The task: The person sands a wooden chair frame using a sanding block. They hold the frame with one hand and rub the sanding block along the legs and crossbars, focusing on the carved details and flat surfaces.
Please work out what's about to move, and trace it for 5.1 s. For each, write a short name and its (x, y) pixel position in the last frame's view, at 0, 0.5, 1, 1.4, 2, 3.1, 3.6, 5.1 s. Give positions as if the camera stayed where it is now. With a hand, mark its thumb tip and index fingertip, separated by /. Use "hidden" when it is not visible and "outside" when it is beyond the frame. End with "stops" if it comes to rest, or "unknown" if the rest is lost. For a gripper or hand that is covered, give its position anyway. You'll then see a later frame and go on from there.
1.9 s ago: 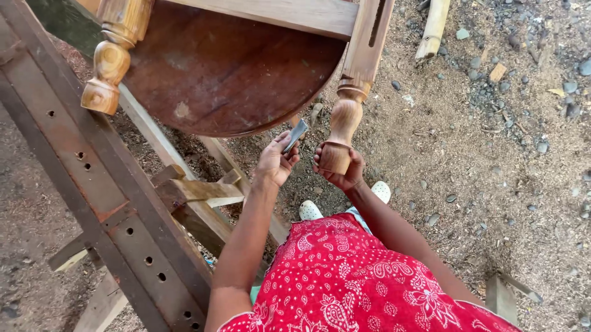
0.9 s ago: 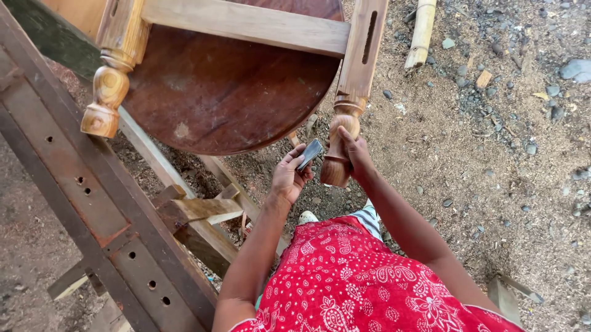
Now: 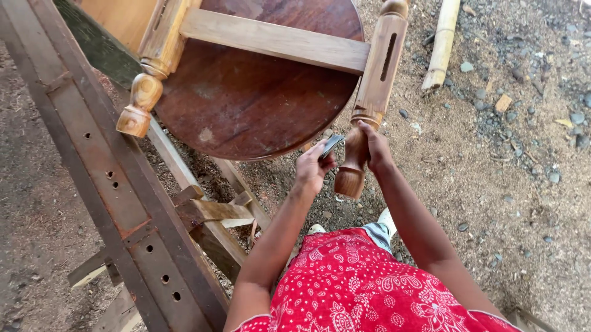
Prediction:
dark grey sanding block: (331, 146) (342, 139) (343, 147) (345, 153) (350, 158) (351, 152) hidden hidden
wooden chair frame with turned legs: (275, 41) (275, 49) (274, 57) (282, 60) (284, 68) (282, 68) stops
left hand: (321, 146)/(327, 141) (341, 148)/(337, 136) (349, 154)/(338, 148) (360, 155)/(346, 155) (370, 162)/(352, 156) (369, 164)/(346, 163) (362, 168)/(351, 150) (361, 141)/(383, 157)
right hand: (362, 123)/(359, 128) (365, 130)/(360, 142) (372, 64)/(386, 40) (358, 69)/(376, 37) (366, 71)/(380, 41) (362, 64)/(376, 34) (360, 67)/(375, 37) (363, 59)/(375, 29)

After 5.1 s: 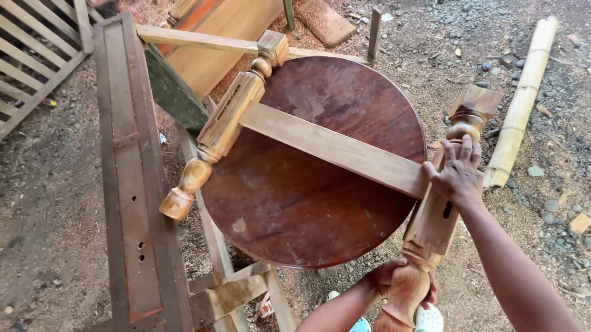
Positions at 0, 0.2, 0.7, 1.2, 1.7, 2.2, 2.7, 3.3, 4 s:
dark grey sanding block: hidden hidden (393, 255) (382, 251) (376, 252) (381, 250) (378, 249) (374, 247) hidden
wooden chair frame with turned legs: (332, 148) (333, 148) (331, 150) (350, 152) (356, 153) (358, 153) (365, 155) (370, 156) (362, 155)
left hand: (404, 255)/(428, 282) (410, 264)/(423, 273) (418, 272)/(388, 260) (385, 252)/(370, 242) (402, 256)/(360, 242) (404, 257)/(362, 246) (399, 257)/(376, 247) (396, 250)/(371, 243) (390, 251)/(375, 239)
right hand: (425, 166)/(444, 139) (423, 165)/(440, 139) (414, 162)/(432, 136) (406, 156)/(428, 130) (404, 157)/(430, 129) (403, 153)/(429, 125) (401, 152)/(427, 124) (406, 153)/(428, 123) (402, 155)/(423, 126)

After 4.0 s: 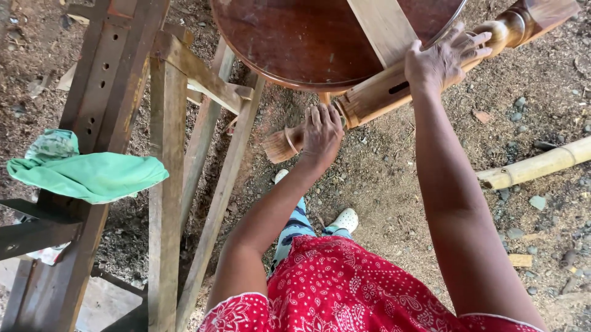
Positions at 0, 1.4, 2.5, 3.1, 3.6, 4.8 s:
wooden chair frame with turned legs: (380, 20) (381, 13) outside outside outside outside
left hand: (337, 125)/(328, 101) (337, 123)/(334, 105) (359, 125)/(365, 151) (355, 141)/(345, 136) (349, 118)/(362, 143) (356, 139)/(348, 126)
right hand: (419, 47)/(467, 23) (428, 42)/(477, 20) (445, 62)/(485, 38) (439, 61)/(481, 37) (451, 51)/(483, 32) (441, 48)/(482, 29)

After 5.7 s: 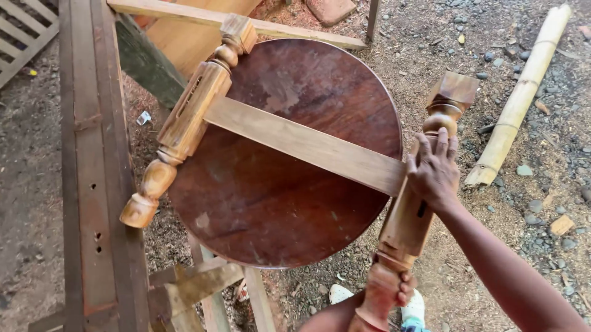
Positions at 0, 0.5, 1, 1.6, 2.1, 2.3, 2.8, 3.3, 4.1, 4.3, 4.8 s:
dark grey sanding block: (365, 267) (373, 269) (380, 265) (364, 266) (377, 247) (412, 213) (450, 157) (448, 125) (457, 103) (452, 100) (461, 89)
wooden chair frame with turned legs: (305, 144) (310, 140) (308, 147) (307, 141) (354, 158) (354, 158) (328, 140) (325, 121) (333, 113) (330, 117) (329, 117)
left hand: (385, 259)/(403, 284) (386, 257)/(396, 261) (398, 262)/(383, 267) (382, 268)/(369, 260) (378, 223)/(362, 241) (387, 188)/(383, 197) (382, 150)/(380, 156) (382, 141)/(360, 122) (383, 150)/(362, 127) (377, 153)/(366, 126) (377, 153)/(365, 127)
right hand: (411, 155)/(420, 131) (413, 155)/(423, 133) (406, 153)/(416, 130) (389, 156)/(399, 132) (425, 244)/(394, 226) (430, 241)/(418, 200) (447, 158)/(439, 143) (449, 129)/(458, 113) (466, 104)/(462, 94) (470, 94)/(460, 87) (481, 82)/(470, 73)

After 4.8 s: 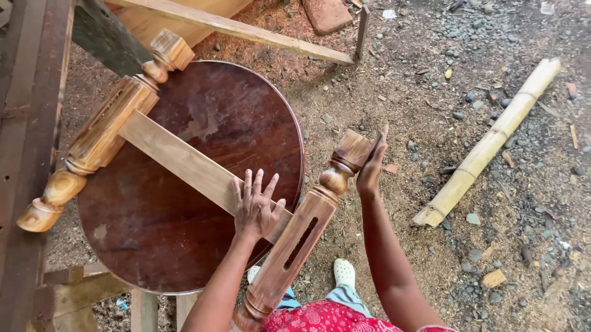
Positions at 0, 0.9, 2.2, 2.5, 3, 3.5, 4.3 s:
dark grey sanding block: (375, 148) (378, 131) (371, 147) (367, 153) (370, 146) (377, 141) (374, 146)
right hand: (386, 146)/(389, 132) (383, 135)/(392, 117) (382, 144)/(365, 135) (372, 145)/(357, 133) (381, 138)/(365, 125) (383, 143)/(379, 137) (381, 149)/(384, 137)

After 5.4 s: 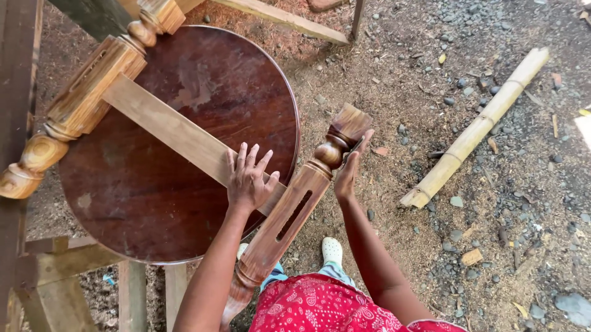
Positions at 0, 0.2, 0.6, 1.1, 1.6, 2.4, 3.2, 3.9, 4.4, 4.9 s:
dark grey sanding block: (356, 149) (372, 118) (369, 120) (358, 114) (340, 161) (320, 175) (300, 174) (298, 171) (283, 166) (318, 181)
wooden chair frame with turned legs: (189, 141) (189, 143) (188, 141) (192, 148) (191, 152) (173, 155) (170, 156) (169, 154) (172, 152) (178, 153)
left hand: (276, 173)/(269, 151) (276, 172)/(268, 151) (276, 171)/(268, 150) (327, 182)/(318, 159) (323, 176)/(303, 156) (222, 160)/(218, 162) (220, 157)/(212, 154) (222, 157)/(213, 153) (223, 156)/(216, 153) (225, 157)/(216, 145)
right hand: (359, 151)/(375, 129) (380, 120)/(382, 111) (377, 115)/(375, 110) (371, 109)/(364, 104) (339, 162)/(339, 147) (319, 177)/(319, 169) (304, 175)/(297, 166) (302, 175)/(295, 165) (287, 168)/(283, 165) (320, 190)/(311, 176)

